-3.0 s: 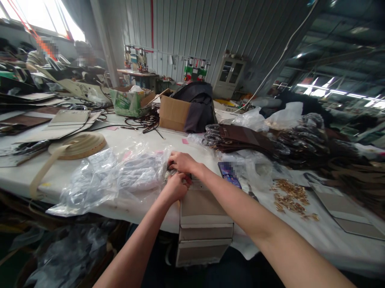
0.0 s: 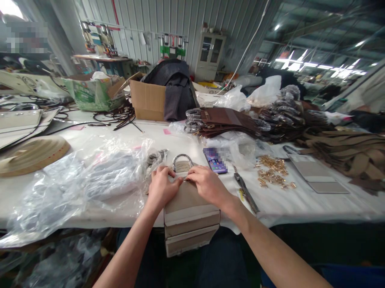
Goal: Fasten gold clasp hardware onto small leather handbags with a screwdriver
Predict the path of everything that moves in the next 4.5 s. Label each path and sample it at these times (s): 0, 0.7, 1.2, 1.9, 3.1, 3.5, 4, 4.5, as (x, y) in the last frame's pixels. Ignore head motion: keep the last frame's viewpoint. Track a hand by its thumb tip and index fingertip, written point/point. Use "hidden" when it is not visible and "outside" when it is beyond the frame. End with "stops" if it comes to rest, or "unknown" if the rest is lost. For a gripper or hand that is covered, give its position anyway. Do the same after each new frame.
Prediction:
long black hand tool: (245, 192) (250, 197) (258, 196) (189, 163) (182, 162) (183, 165) (173, 165) (176, 174)
left hand: (180, 178)/(174, 178) (179, 177)/(173, 172) (180, 178)/(172, 166) (181, 178)/(183, 171) (181, 179)/(187, 174) (179, 178)/(187, 176) (179, 179)/(186, 177) (179, 180)/(181, 177)
right hand: (191, 178)/(184, 182) (234, 177)/(242, 178) (250, 172)/(257, 185) (192, 144)/(197, 164) (187, 150)/(195, 169) (192, 141)/(200, 163) (172, 138)/(185, 149) (189, 145)/(198, 165)

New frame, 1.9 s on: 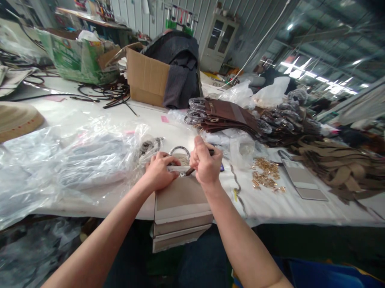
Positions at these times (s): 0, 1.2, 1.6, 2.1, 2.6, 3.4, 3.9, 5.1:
long black hand tool: (200, 162) (188, 158) (186, 162) (173, 159) (177, 172) (176, 163) (173, 175) (174, 173)
left hand: (176, 173)/(179, 165) (177, 173)/(183, 169) (174, 172)/(183, 171) (174, 173)/(182, 172) (174, 174)/(176, 171) stops
right hand: (197, 137)/(199, 160) (191, 143)/(195, 166) (198, 134)/(202, 160) (172, 127)/(185, 141) (194, 138)/(200, 162) (182, 124)/(194, 141) (186, 154)/(193, 175) (182, 128)/(193, 150)

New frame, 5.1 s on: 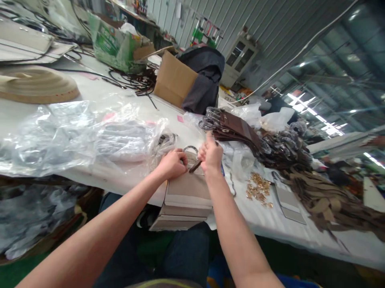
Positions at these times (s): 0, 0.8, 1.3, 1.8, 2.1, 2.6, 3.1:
long black hand tool: (202, 160) (198, 158) (194, 156) (200, 159) (203, 162) (204, 160) (207, 161)
right hand: (204, 129)/(208, 149) (203, 133)/(203, 152) (192, 125)/(199, 140) unknown

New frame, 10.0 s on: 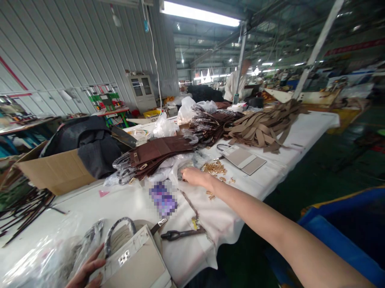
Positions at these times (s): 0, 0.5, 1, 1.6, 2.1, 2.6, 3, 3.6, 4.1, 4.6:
small metal clasp fitting: hidden hidden (130, 260) hidden hidden hidden outside outside outside outside
right hand: (186, 179)/(185, 182) (184, 174)/(186, 178) (129, 260)/(135, 264) outside outside outside (87, 284)/outside outside (94, 284)/outside outside

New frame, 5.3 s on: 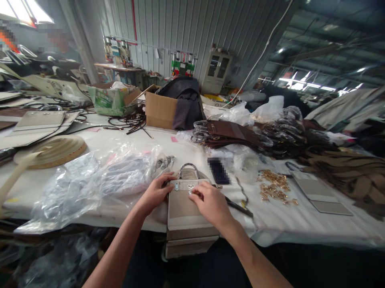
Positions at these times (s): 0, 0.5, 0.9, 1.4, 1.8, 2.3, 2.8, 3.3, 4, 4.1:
left hand: (174, 186)/(178, 180) (176, 184)/(180, 175) (179, 176)/(180, 170) (190, 179)/(194, 174) (202, 197)/(206, 183) (202, 198)/(204, 180) (201, 198)/(206, 184) stops
right hand: (193, 195)/(192, 196) (197, 196)/(194, 197) (196, 197)/(189, 200) (205, 203)/(193, 197) (225, 183)/(217, 186) (209, 189)/(207, 189) (207, 188)/(204, 187) (211, 182)/(206, 183) (207, 184)/(202, 182) (207, 184)/(202, 181)

